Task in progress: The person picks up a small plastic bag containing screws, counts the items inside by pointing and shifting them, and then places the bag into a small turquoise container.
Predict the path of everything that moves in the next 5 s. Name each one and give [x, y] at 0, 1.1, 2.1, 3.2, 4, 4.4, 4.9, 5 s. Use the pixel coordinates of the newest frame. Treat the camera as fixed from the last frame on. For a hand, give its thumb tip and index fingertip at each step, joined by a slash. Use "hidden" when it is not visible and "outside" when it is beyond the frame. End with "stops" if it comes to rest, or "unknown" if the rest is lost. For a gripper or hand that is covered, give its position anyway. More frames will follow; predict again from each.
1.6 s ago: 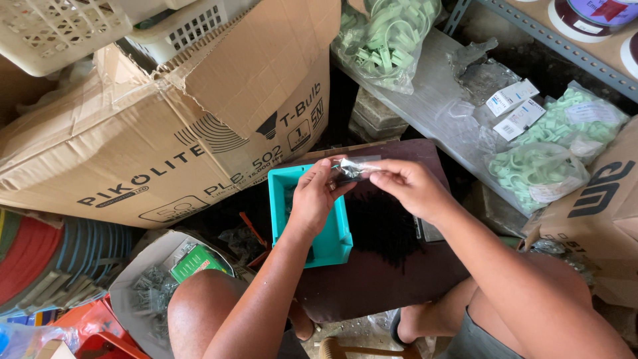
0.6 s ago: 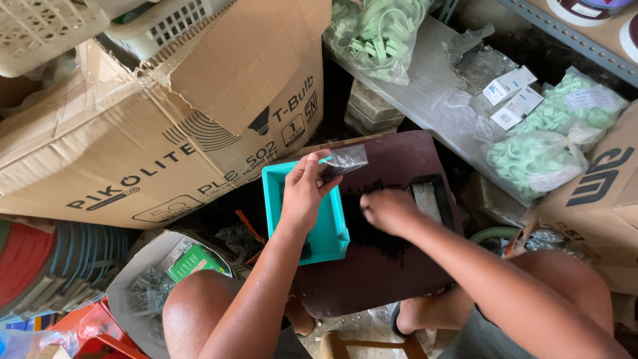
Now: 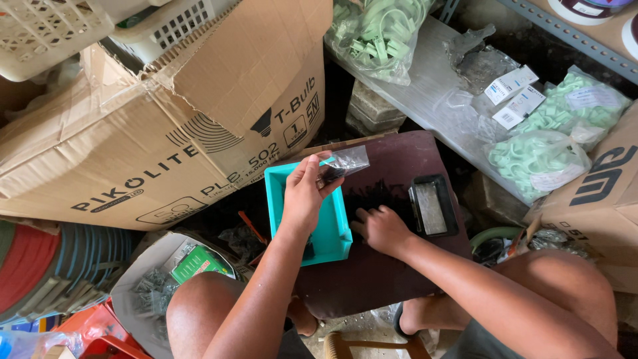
small clear plastic bag of black screws: [345, 162] [348, 160] [367, 174] [357, 161] [357, 164] [355, 167] [350, 164] [349, 165]
left hand: [313, 158]/[329, 152] [315, 156]/[332, 151] [337, 164]/[354, 160] [323, 159]/[339, 153] [329, 160]/[344, 153] [328, 159]/[343, 153] [319, 159]/[334, 155] [318, 159]/[333, 156]
right hand: [363, 237]/[361, 227] [389, 160]/[381, 150] [379, 162]/[371, 150] [386, 157]/[385, 146] [374, 166]/[368, 154] [362, 185]/[356, 162] [381, 166]/[377, 162] [377, 184]/[375, 179]

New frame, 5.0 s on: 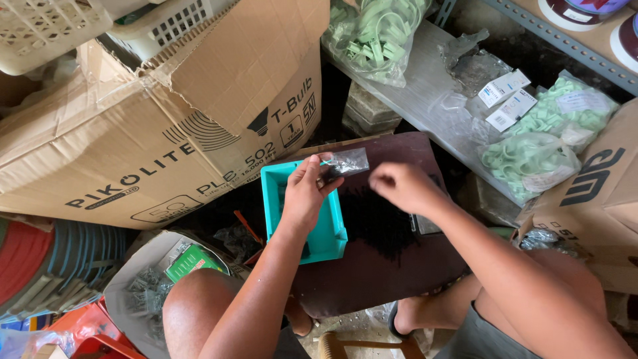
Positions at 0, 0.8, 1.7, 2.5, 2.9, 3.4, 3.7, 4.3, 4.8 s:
right hand: [372, 183]/[370, 178] [380, 205]/[375, 208] [377, 158]/[377, 150] [355, 172]/[352, 153] [356, 173]/[351, 155] [381, 154]/[378, 146] [370, 209]/[372, 200] [376, 208]/[368, 200] [373, 194]/[370, 192]

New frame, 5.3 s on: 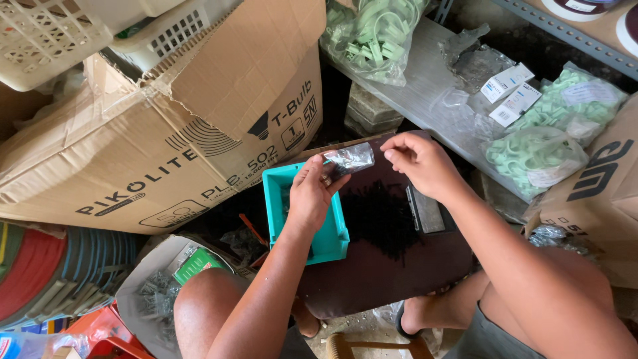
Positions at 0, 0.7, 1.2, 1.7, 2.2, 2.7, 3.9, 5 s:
small clear plastic bag of black screws: [350, 159] [353, 162] [358, 168] [356, 173] [356, 164] [352, 164] stops
left hand: [317, 157]/[331, 152] [322, 160]/[337, 153] [339, 164]/[345, 160] [353, 172]/[353, 160] [337, 163]/[343, 155] [324, 164]/[335, 159] stops
right hand: [387, 154]/[384, 147] [379, 161]/[378, 153] [373, 166]/[372, 157] [364, 171]/[365, 163] [368, 172]/[368, 160] [377, 162]/[376, 157] [378, 192]/[378, 191] [376, 153]/[378, 145]

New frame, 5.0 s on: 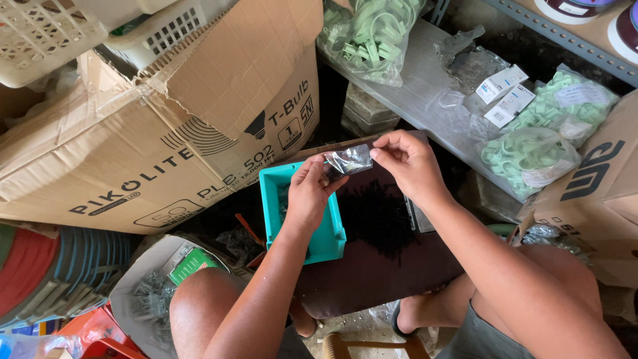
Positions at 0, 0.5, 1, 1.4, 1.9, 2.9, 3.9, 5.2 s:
right hand: [373, 152]/[376, 144] [372, 154]/[367, 147] [365, 163]/[354, 157] [359, 173]/[359, 164] [372, 204]/[374, 207] [367, 209]/[368, 209] [376, 157]/[376, 137] [367, 161]/[359, 150]

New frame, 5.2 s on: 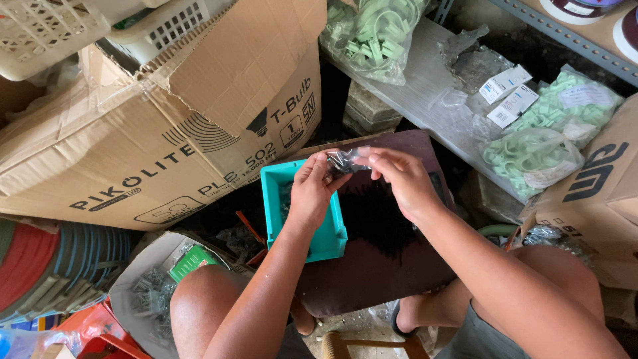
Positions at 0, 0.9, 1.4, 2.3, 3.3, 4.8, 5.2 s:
small clear plastic bag of black screws: [347, 161] [356, 155] [360, 162] [342, 179] [296, 222] stops
left hand: [322, 156]/[335, 151] [334, 160]/[340, 149] [359, 171]/[358, 157] [330, 170]/[335, 165] [279, 152]/[288, 152] [318, 152]/[327, 152] [326, 157]/[335, 159]
right hand: [370, 159]/[361, 149] [356, 166]/[361, 159] [367, 163]/[368, 158] [349, 187]/[341, 170] [303, 249]/[301, 235] unknown

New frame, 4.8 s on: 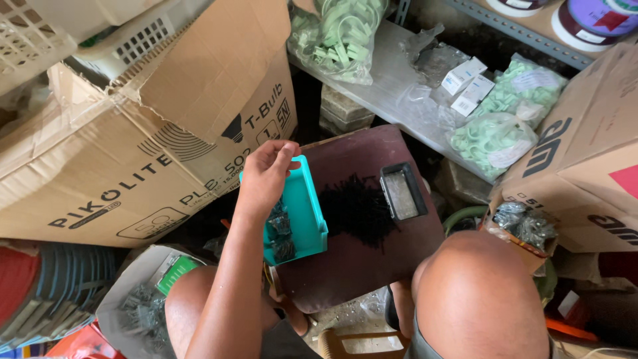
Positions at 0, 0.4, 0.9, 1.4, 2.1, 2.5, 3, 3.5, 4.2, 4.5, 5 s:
empty small clear plastic bag: hidden hidden hidden [396, 196] [377, 165] [336, 142] [330, 152] [336, 173] [335, 165] [337, 167] [343, 169]
left hand: [290, 145]/[299, 146] [297, 149]/[307, 152] [344, 171]/[343, 168] [344, 188]/[344, 183] [351, 167]/[343, 164] [319, 138]/[326, 135] [325, 141]/[328, 143] [342, 164]/[336, 163] [334, 158]/[340, 167] [339, 160]/[342, 163] [347, 164]/[348, 160]

